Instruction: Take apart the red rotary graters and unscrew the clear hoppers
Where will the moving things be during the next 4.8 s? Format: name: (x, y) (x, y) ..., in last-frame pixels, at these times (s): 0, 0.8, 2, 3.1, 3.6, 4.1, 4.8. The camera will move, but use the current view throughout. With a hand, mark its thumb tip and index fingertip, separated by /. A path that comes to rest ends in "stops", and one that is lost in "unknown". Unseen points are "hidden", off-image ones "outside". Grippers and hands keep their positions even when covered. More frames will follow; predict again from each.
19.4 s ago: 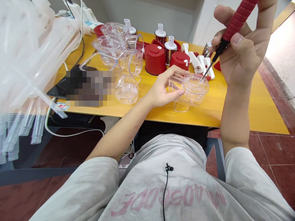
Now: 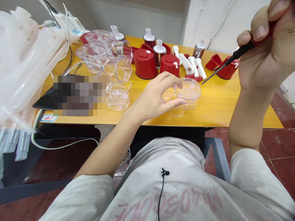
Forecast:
red-handled screwdriver: (247, 47) (234, 56) (239, 61) (241, 57) (240, 56) (239, 55) (229, 79)
clear plastic hopper: (183, 98) (184, 98) (187, 95) (188, 92) (185, 92) (185, 89) (206, 81)
clear round plastic plate: (187, 88) (189, 86) (192, 80) (192, 75) (180, 74) (174, 68) (168, 78)
left hand: (187, 102)/(182, 89) (189, 105)/(189, 74) (189, 86)/(195, 85) (185, 79)/(196, 80) (181, 80)/(188, 81) (171, 72)/(174, 72) (166, 78)/(169, 74)
right hand: outside/(271, 11) (273, 13)/(261, 16) (282, 38)/(273, 27) (280, 20)/(257, 40) unknown

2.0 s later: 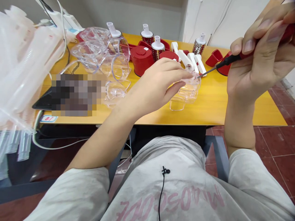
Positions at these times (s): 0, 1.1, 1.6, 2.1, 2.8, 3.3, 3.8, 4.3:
red-handled screwdriver: (240, 56) (242, 51) (241, 50) (240, 49) (230, 76) (229, 74) (226, 74) (229, 75)
clear plastic hopper: (186, 93) (187, 90) (184, 90) (183, 87) (205, 79) (205, 77) (204, 76) (207, 74)
clear round plastic plate: (190, 77) (190, 72) (178, 71) (173, 66) (165, 76) (162, 90) (161, 79) (165, 75)
left hand: (187, 84)/(194, 83) (183, 77)/(195, 78) (178, 78)/(186, 79) (168, 70)/(171, 69) (163, 76)/(167, 72) (160, 86)/(159, 81) (158, 78)/(156, 72) (165, 75)/(160, 72)
right hand: (289, 28)/(278, 15) (287, 7)/(260, 32) unknown

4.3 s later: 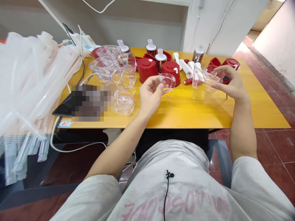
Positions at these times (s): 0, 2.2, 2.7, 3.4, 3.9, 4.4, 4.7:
red-handled screwdriver: (226, 80) hidden (254, 80) (250, 80) (242, 78) (208, 93) (204, 73)
clear plastic hopper: (206, 80) (223, 65) stops
clear round plastic plate: (167, 82) (230, 85) stops
clear plastic hopper: (124, 101) (124, 101) (124, 101) (126, 106) (145, 107) (182, 95) (181, 94)
left hand: (167, 82)/(162, 79) (199, 145)/(207, 128) (107, 113)/(76, 85) (115, 110)/(113, 97) (137, 114)/(127, 90) (172, 109)/(170, 92) (173, 106)/(172, 93)

